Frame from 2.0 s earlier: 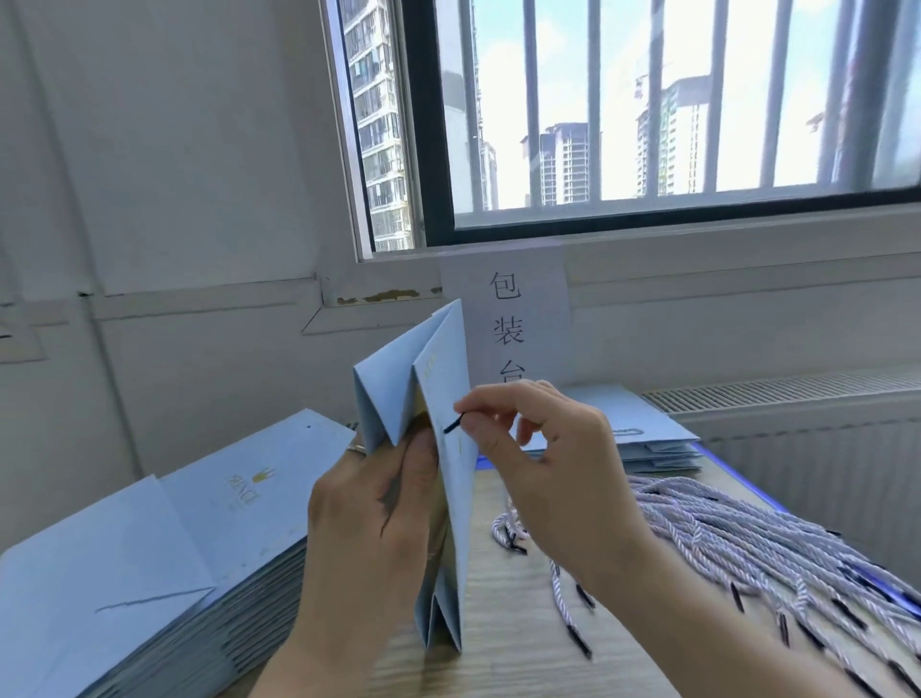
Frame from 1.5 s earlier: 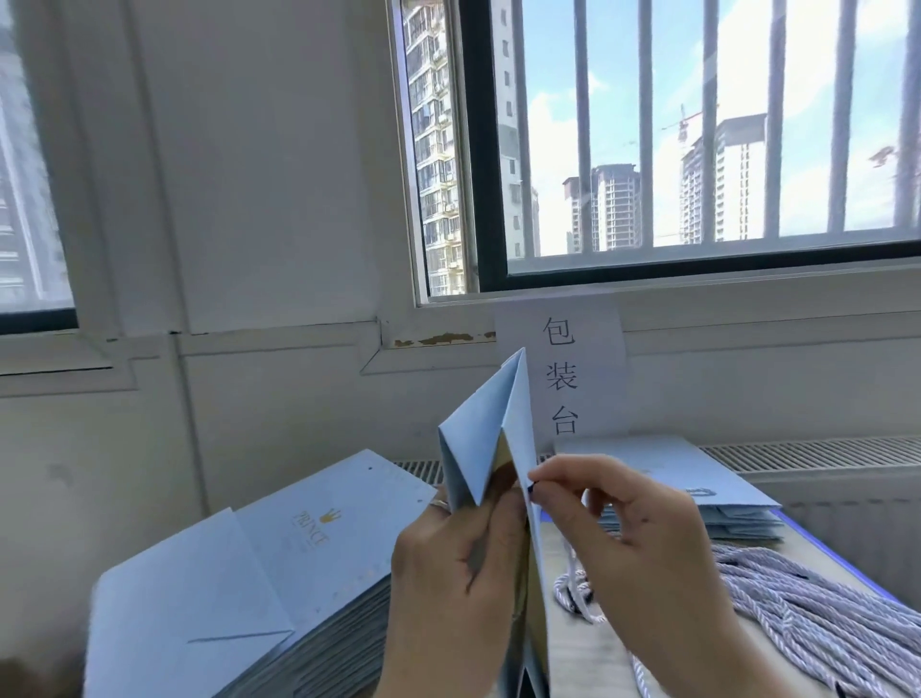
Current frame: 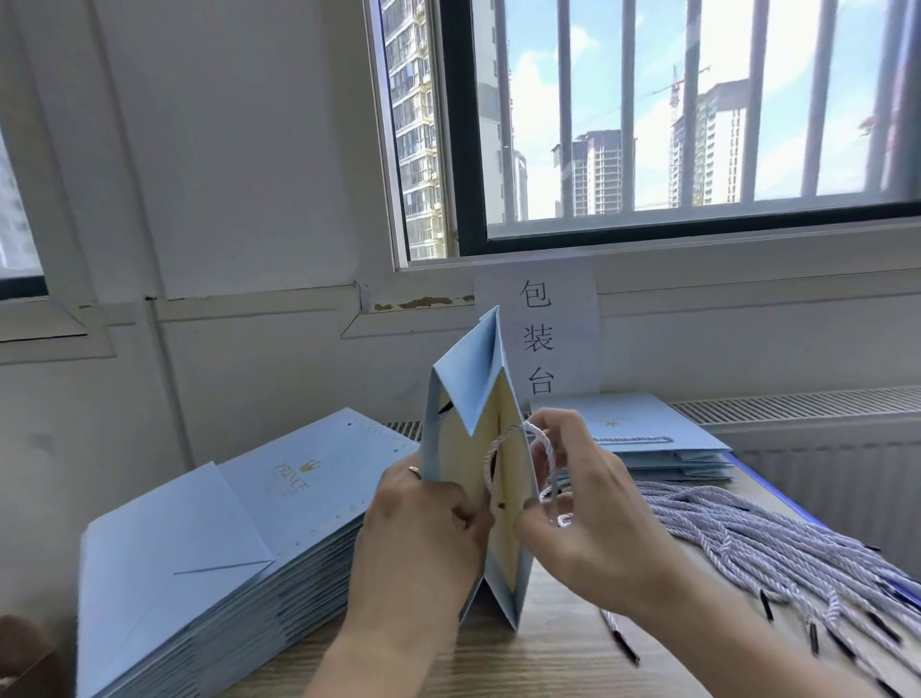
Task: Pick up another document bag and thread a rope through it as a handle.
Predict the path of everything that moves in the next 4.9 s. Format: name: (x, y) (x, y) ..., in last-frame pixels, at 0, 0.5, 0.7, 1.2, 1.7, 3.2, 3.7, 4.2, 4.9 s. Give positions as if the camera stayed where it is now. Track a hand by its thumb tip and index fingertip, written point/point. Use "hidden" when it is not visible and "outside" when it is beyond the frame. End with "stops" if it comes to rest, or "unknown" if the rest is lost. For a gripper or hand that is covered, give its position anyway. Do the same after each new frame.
light blue paper bag: (486, 461) (491, 462) (477, 466) (466, 457) (473, 451) (496, 454) (496, 452) (510, 451) (491, 459)
white twisted rope with black tips: (540, 446) (535, 447) (533, 437) (516, 464) (549, 453) (536, 456) (539, 453) (551, 490) (530, 495)
left hand: (489, 513)/(477, 529) (494, 482)/(520, 479) (455, 483)/(452, 518) (510, 513)/(514, 503) (500, 535)/(523, 539) (514, 574)/(513, 610) (517, 561)/(527, 573) (525, 558)/(520, 596) (493, 441)/(494, 441)
right hand: (517, 501)/(512, 440) (519, 499)/(511, 453) (525, 505)/(509, 449) (515, 548)/(519, 528) (550, 540)/(539, 536) (522, 560)/(535, 535) (513, 521)/(527, 504) (507, 513)/(529, 498) (507, 511)/(520, 506)

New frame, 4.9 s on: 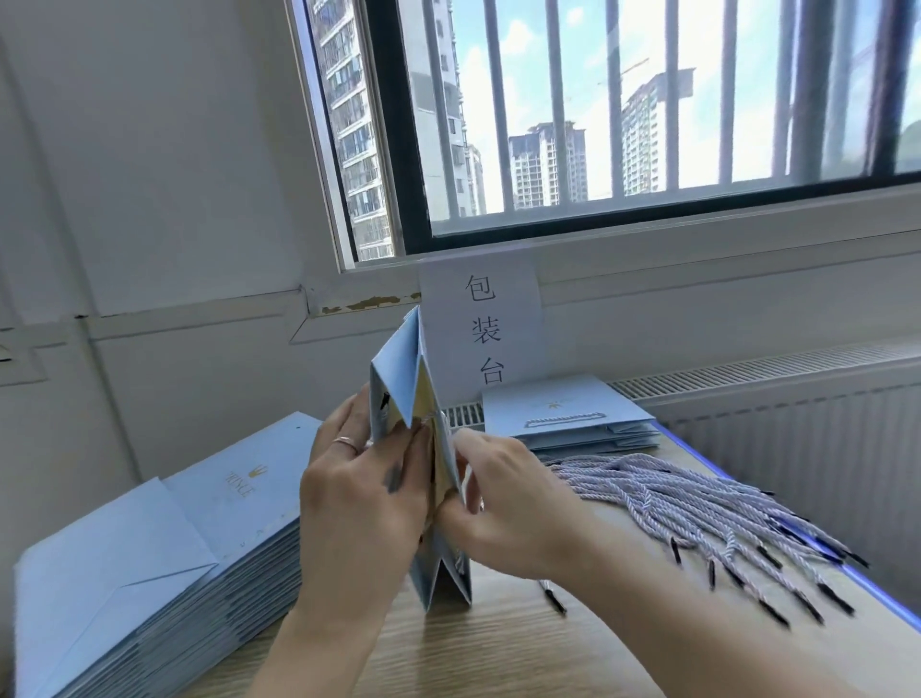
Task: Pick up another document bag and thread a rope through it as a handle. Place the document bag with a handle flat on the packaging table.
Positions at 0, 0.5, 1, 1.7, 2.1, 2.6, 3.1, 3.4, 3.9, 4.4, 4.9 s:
light blue paper bag: (423, 446) (415, 449) (412, 450) (400, 449) (394, 443) (365, 419) (360, 391) (400, 391) (439, 383) (442, 423) (454, 416)
white twisted rope with black tips: (460, 475) (442, 456) (442, 452) (429, 456) (418, 460) (372, 454) (346, 434) (389, 413) (444, 424) (470, 452) (473, 441)
left hand: (420, 428)/(426, 429) (428, 461)/(437, 468) (420, 463)/(433, 481) (422, 474)/(433, 498) (411, 475)/(426, 494) (363, 459)/(355, 504) (358, 442)/(367, 456) (387, 434)/(406, 442) (298, 408)/(285, 432) (416, 452)/(411, 461) (398, 447)/(404, 452)
right hand: (441, 492)/(456, 487) (449, 500)/(456, 491) (443, 500)/(448, 492) (432, 507)/(443, 498) (417, 552)/(438, 508) (407, 550)/(434, 497) (429, 448)/(420, 490) (468, 422)/(462, 450) (521, 407)/(526, 424) (512, 438)/(528, 457) (538, 430)/(535, 442)

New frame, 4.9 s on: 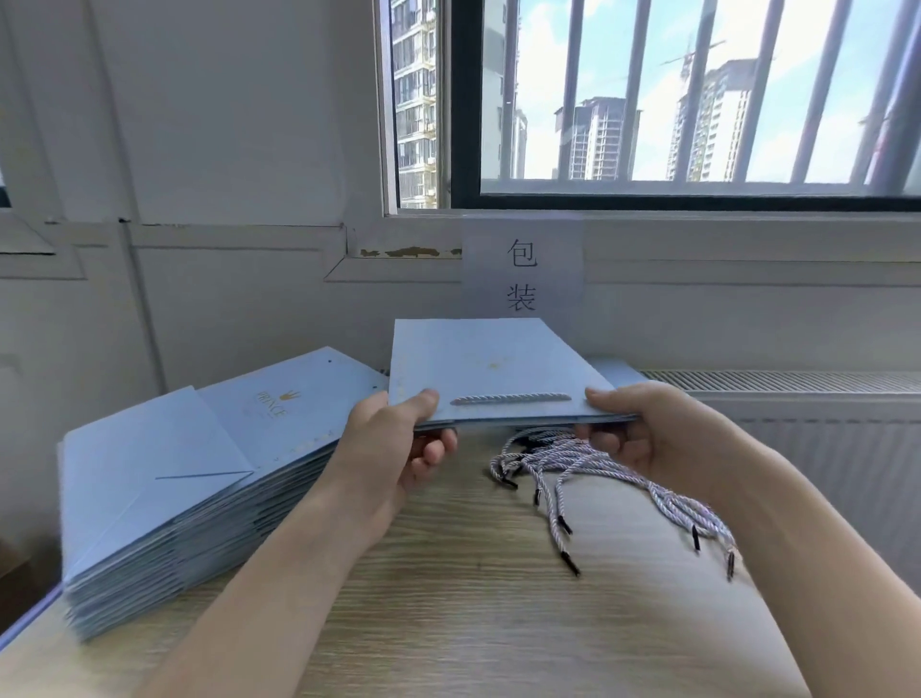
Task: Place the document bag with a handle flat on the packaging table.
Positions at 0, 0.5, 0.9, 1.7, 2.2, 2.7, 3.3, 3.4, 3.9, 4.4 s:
light blue paper bag: (495, 371) (570, 319) (592, 354) (579, 383) (583, 385) (584, 384) (581, 383) (581, 384) (579, 388) (590, 374)
white twisted rope with black tips: (511, 399) (585, 357) (598, 374) (586, 412) (592, 410) (593, 404) (591, 408) (588, 411) (591, 409) (597, 386)
white twisted rope with black tips: hidden (546, 497) (546, 497) (546, 497) (546, 497) (546, 497) (546, 497) (546, 497) (551, 488) (557, 479)
left hand: (436, 392)/(440, 398) (512, 355)/(515, 354) (546, 364)/(516, 384) (570, 402)/(534, 411) (544, 398)/(531, 411) (538, 387)/(536, 393) (567, 396)/(528, 424) (569, 402)/(527, 421) (536, 400)/(524, 420) (557, 453)/(535, 473)
right hand: (577, 399)/(571, 410) (658, 359)/(665, 365) (660, 377)/(671, 389) (591, 409)/(636, 416) (639, 418)/(644, 415) (661, 396)/(654, 406) (610, 404)/(661, 423) (605, 409)/(662, 424) (646, 409)/(647, 408) (567, 489)/(543, 479)

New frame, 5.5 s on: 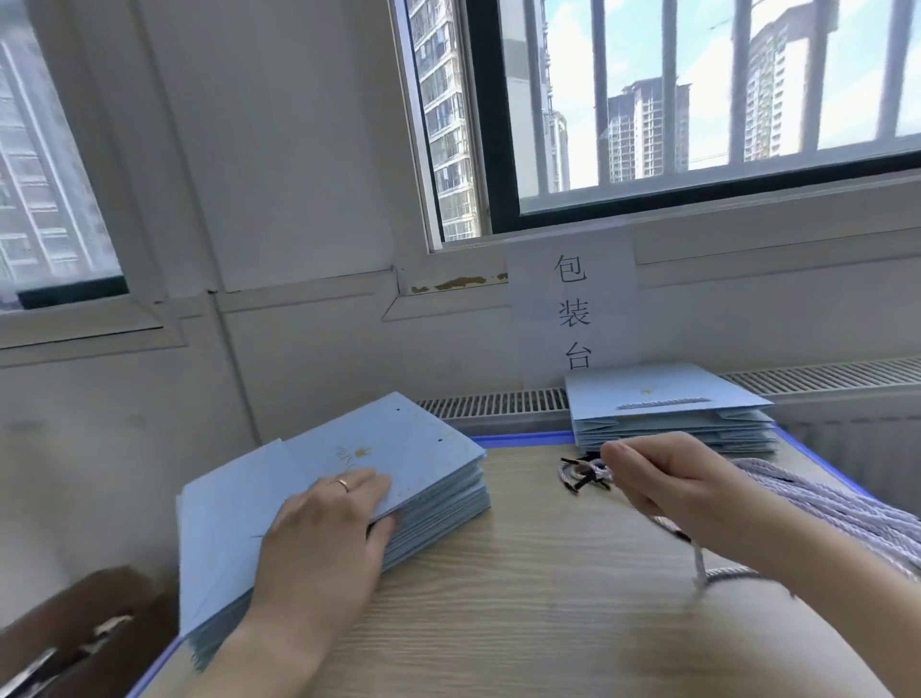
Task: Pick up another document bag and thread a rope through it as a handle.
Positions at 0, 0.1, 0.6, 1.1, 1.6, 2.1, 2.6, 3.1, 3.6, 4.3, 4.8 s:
light blue paper bag: (324, 482) (324, 483) (449, 405) (512, 388) (509, 429) (503, 442) (509, 444) (504, 431) (507, 428) (510, 430) (517, 430)
white twisted rope with black tips: (699, 564) (670, 565) (661, 495) (561, 509) (525, 467) (567, 503) (573, 515) (572, 529) (607, 509) (604, 503) (567, 451)
left hand: (395, 541)/(391, 511) (390, 568)/(397, 524) (412, 365)/(461, 370) (491, 329)/(520, 287) (492, 351)/(527, 320) (504, 403)/(481, 328) (521, 427)/(478, 371) (511, 418)/(519, 443) (522, 402)/(514, 446) (538, 420)/(547, 401) (538, 428)/(549, 440)
right hand: (595, 442)/(650, 494) (600, 449)/(626, 504) (620, 473)/(659, 465) (531, 507)/(579, 506) (491, 481)/(534, 465) (508, 518)/(544, 488) (525, 473)/(569, 473) (533, 466)/(564, 481) (558, 414)/(562, 429) (548, 412)/(550, 423) (524, 484)/(550, 461)

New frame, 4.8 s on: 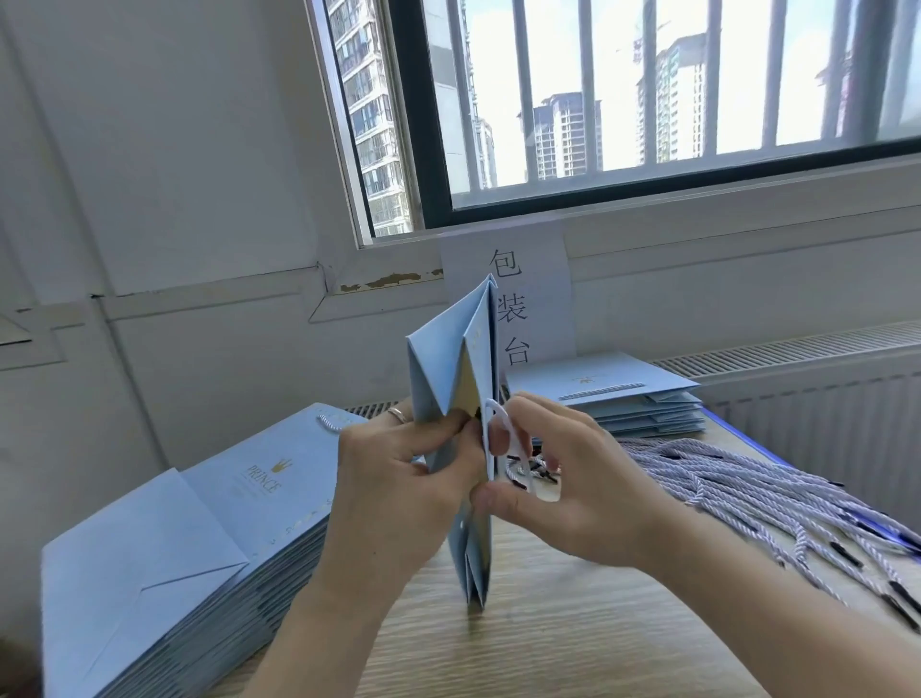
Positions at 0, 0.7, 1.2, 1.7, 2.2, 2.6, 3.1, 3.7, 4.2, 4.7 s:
light blue paper bag: (460, 429) (449, 424) (451, 417) (451, 419) (456, 419) (461, 422) (473, 419) (478, 417) (481, 419) (483, 422)
white twisted rope with black tips: (515, 446) (522, 496) (519, 477) (513, 447) (501, 459) (511, 462) (514, 448) (545, 416) (540, 400) (534, 377)
left hand: (485, 424)/(497, 436) (467, 490)/(462, 506) (479, 509)/(481, 521) (478, 513)/(503, 505) (484, 513)/(512, 508) (490, 515)/(512, 505) (500, 522)/(505, 527) (505, 520)/(501, 509) (513, 530)/(525, 546) (477, 444)/(474, 386)
right hand: (472, 486)/(498, 459) (476, 527)/(511, 519) (540, 536)/(565, 538) (535, 480)/(505, 461) (500, 509)/(509, 488) (501, 501)/(515, 485) (497, 483)/(504, 455) (487, 486)/(510, 381) (496, 483)/(508, 378) (497, 473)/(506, 365)

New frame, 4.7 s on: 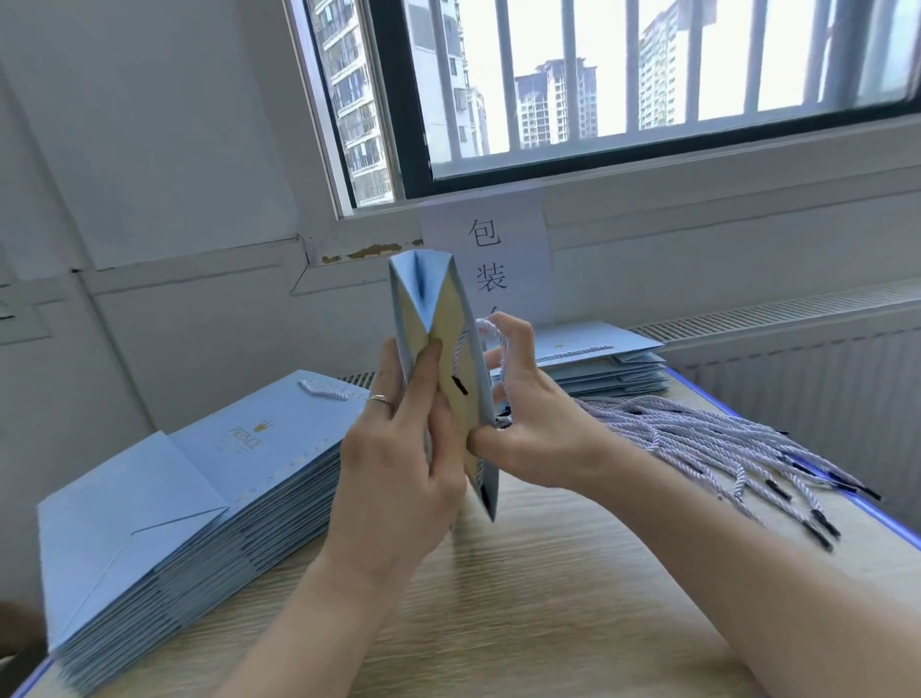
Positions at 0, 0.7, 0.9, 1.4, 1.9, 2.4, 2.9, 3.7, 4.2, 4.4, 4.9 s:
light blue paper bag: (446, 377) (437, 388) (432, 389) (423, 384) (419, 386) (414, 386) (420, 383) (451, 225) (401, 353) (415, 376) (395, 370)
white twisted rope with black tips: (494, 334) (482, 352) (463, 367) (455, 367) (448, 369) (444, 376) (447, 381) (439, 258) (412, 379) (424, 419) hidden
left hand: (439, 396)/(437, 343) (430, 418)/(434, 425) (439, 444)/(440, 462) (429, 411)/(443, 409) (434, 400)/(438, 393) (427, 406)/(426, 433) (428, 446)/(392, 483) (365, 281)/(377, 262) (372, 268)/(424, 303) (398, 281)/(397, 331) (391, 397)/(434, 361)
right hand: (460, 424)/(469, 324) (457, 445)/(463, 335) (460, 443)/(466, 356) (467, 456)/(516, 479) (459, 460)/(516, 474) (460, 462)/(513, 475) (461, 462)/(510, 489) (543, 310)/(597, 366) (444, 376)/(505, 418) (454, 403)/(510, 446) (429, 446)/(476, 486)

